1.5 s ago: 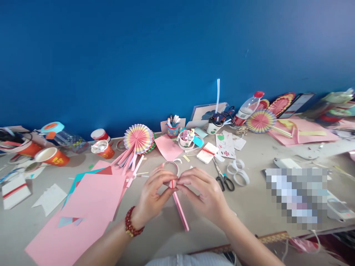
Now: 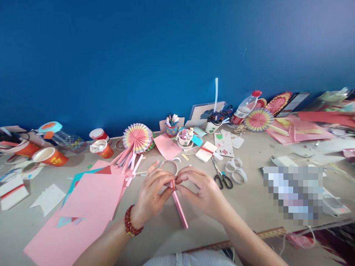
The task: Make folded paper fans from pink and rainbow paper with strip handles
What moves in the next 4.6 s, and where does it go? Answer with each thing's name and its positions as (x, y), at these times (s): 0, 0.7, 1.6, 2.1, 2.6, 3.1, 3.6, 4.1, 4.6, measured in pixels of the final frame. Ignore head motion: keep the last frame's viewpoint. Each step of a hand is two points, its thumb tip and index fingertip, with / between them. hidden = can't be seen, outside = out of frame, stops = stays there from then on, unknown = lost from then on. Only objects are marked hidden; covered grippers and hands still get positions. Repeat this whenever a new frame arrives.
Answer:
pleated pink and rainbow paper fan: (172, 184) (174, 182) (175, 181) (175, 183) (175, 185) (173, 177) (176, 180) (172, 188) (168, 190)
left hand: (174, 185)/(177, 181) (174, 183)/(178, 180) (173, 182)/(178, 179) (175, 185)/(178, 181) (174, 185)/(178, 182) (169, 179)/(168, 174) (171, 181)/(173, 173) (167, 187)/(174, 179) (164, 190)/(174, 182)
right hand: (179, 184)/(178, 187) (182, 183)/(177, 189) (181, 183)/(179, 189) (183, 184)/(181, 190) (183, 184)/(183, 188) (199, 173)/(198, 176) (189, 174)/(182, 160) (178, 208)/(176, 159) (171, 210)/(167, 182)

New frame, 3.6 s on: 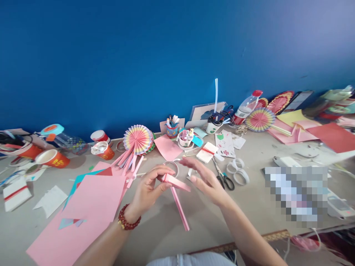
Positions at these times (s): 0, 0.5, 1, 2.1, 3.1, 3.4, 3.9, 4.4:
pleated pink and rainbow paper fan: (176, 182) (172, 190) (168, 192) (172, 178) (174, 182) (173, 182) stops
left hand: (171, 182)/(173, 175) (167, 189)/(174, 181) (164, 192)/(174, 184) (170, 181)/(175, 174) (171, 184)/(178, 181) (172, 185)/(178, 181) (172, 183)/(178, 178) (171, 183)/(177, 177)
right hand: (189, 175)/(182, 161) (178, 210)/(176, 160) (171, 212)/(167, 183) (182, 185)/(177, 184) (179, 184)/(177, 186) (178, 185)/(176, 187) (178, 183)/(175, 185) (177, 182)/(175, 185)

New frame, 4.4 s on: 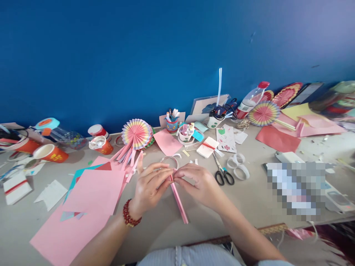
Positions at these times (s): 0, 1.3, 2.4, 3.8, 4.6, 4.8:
left hand: (170, 178)/(176, 173) (167, 183)/(172, 180) (164, 182)/(168, 177) (165, 184)/(171, 179) stops
right hand: (176, 178)/(174, 182) (173, 182)/(174, 186) (169, 191)/(168, 186) (172, 182)/(172, 188) stops

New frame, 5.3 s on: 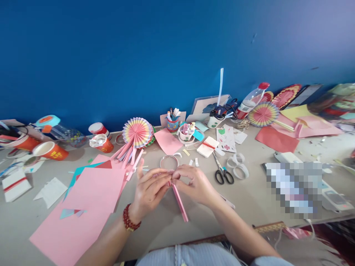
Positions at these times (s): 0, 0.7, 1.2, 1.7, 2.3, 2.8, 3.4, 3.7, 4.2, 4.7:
pleated pink and rainbow paper fan: (170, 178) (170, 178) (168, 180) (169, 180) (168, 180) (169, 180) (170, 178) (169, 180) (167, 182) (166, 186)
left hand: (168, 183)/(174, 179) (169, 183)/(174, 180) (166, 182)/(172, 177) (167, 183)/(172, 178) (166, 183)/(172, 178) (167, 183)/(173, 177) (167, 183)/(173, 179) (168, 184)/(171, 178) (160, 177)/(164, 172) (162, 181)/(167, 177)
right hand: (175, 180)/(175, 187) (176, 181)/(175, 184) (171, 188)/(173, 185) (173, 182)/(172, 187) (173, 182)/(173, 186) (174, 181)/(173, 186) (177, 183)/(175, 187) (175, 183)/(174, 186) (173, 192)/(171, 175) (172, 202)/(163, 179)

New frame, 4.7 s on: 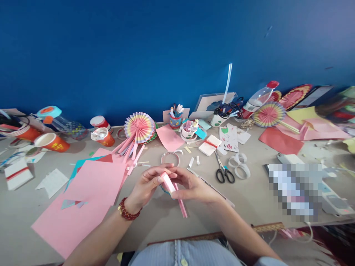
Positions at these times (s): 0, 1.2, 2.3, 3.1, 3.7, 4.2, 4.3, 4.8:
pleated pink and rainbow paper fan: (168, 183) (176, 171) (173, 167) stops
left hand: (163, 177)/(169, 174) (174, 183)/(172, 171) (170, 177)/(171, 173) stops
right hand: (173, 199)/(165, 175) (176, 181)/(181, 170) (178, 176)/(174, 176) stops

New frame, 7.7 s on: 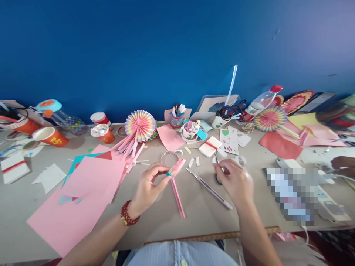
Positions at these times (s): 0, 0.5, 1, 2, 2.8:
pleated pink and rainbow paper fan: (176, 168) (174, 170) (172, 173) (166, 179) (161, 173)
pink paper strip handle: (177, 197) (177, 197) (177, 197) (177, 197) (173, 188)
left hand: (169, 177)/(171, 172) (170, 178)/(171, 170) (170, 181)/(169, 171) (160, 174)/(165, 170) (158, 167)/(163, 166)
right hand: (217, 163)/(218, 167) (180, 184)/(178, 166) (175, 182)/(174, 174) (180, 190)/(171, 173) (179, 189)/(178, 189)

